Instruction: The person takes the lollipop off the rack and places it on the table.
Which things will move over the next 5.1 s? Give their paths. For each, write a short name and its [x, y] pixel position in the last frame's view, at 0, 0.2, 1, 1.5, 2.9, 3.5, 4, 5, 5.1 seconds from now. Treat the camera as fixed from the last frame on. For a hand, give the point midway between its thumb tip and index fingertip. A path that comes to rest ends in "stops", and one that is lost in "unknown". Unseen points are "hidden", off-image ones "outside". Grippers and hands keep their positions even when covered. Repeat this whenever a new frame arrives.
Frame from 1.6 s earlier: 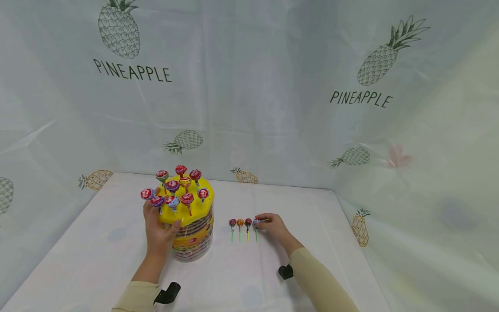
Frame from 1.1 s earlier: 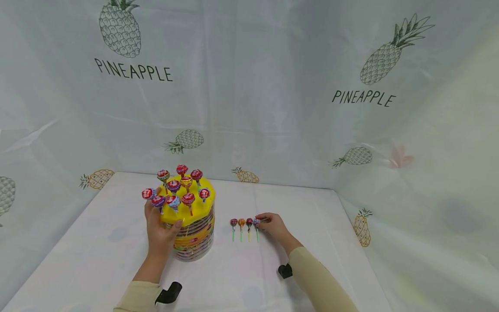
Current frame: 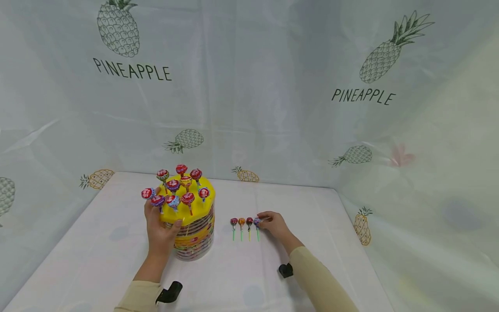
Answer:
dark red lollipop with green stick: [196, 175] [196, 175] [196, 175] [196, 175] [198, 173] [223, 179] [239, 192] [261, 210] [262, 211]
right hand: [259, 223] [260, 216] [239, 197] [218, 187] [197, 172] [223, 178] [237, 192] [259, 211] [261, 212]

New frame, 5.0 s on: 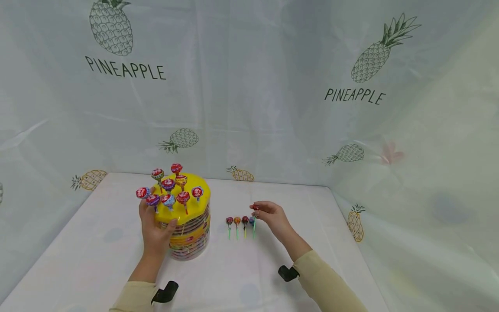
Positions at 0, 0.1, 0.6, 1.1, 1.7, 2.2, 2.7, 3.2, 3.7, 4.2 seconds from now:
dark red lollipop with green stick: [256, 209] [257, 210] [261, 216] [261, 220] stops
right hand: [254, 210] [256, 211] [261, 216] [260, 221] [261, 221] [260, 221] [260, 222] [260, 221] [254, 205] [233, 195]

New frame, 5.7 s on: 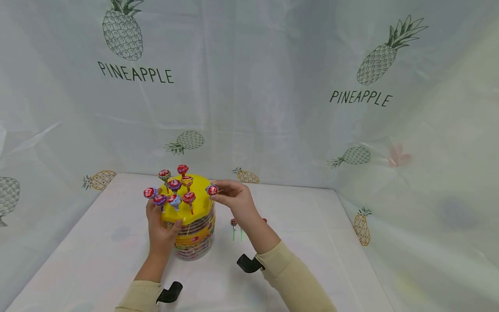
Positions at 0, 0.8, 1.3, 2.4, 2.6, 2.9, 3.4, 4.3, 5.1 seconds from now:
blue and pink lollipop with yellow stick: [212, 191] [244, 205] [257, 213] [273, 222] stops
right hand: [210, 191] [244, 206] [257, 216] [273, 223] stops

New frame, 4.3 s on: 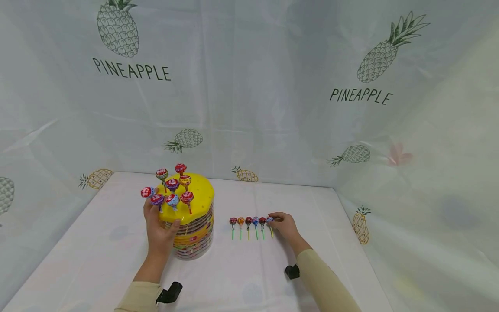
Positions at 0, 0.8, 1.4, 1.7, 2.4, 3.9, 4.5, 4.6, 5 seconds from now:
red lollipop with red stick: [187, 198] [187, 198] [187, 198] [187, 198] [187, 198] [187, 198] [205, 205] [209, 202] [229, 204]
left hand: [171, 205] [171, 204] [171, 204] [172, 206] [172, 206] [186, 218] [173, 229] [169, 229] [163, 211]
right hand: [270, 222] [270, 222] [269, 222] [269, 223] [270, 220] [212, 201] [203, 199] [207, 197] [225, 201]

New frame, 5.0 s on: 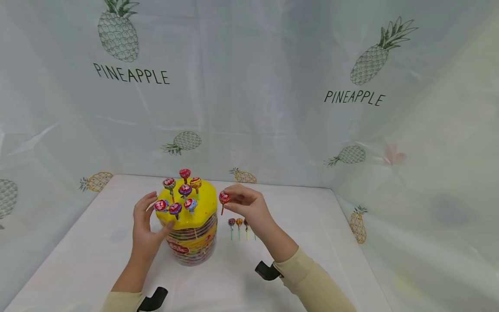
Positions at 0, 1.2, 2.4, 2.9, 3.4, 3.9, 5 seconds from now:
red lollipop with red stick: [225, 198] [267, 214] [275, 219] stops
left hand: [163, 211] [174, 201] stops
right hand: [223, 201] [269, 216] [276, 221] [276, 223] [274, 222] [274, 222] [272, 203]

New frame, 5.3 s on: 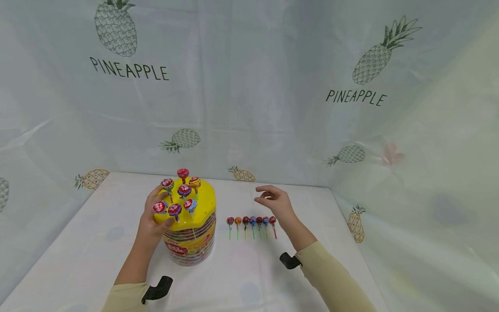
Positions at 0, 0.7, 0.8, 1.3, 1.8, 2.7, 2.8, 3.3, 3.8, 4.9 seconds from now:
yellow-orange lollipop with green stick: [195, 183] [195, 183] [195, 183] [195, 182] [199, 179] [228, 204] [229, 206] [232, 222] [232, 235] [232, 241]
right hand: [256, 196] [216, 188] [210, 187] [195, 183] [199, 180] [226, 205] [227, 209] [230, 223] [232, 235] [229, 244]

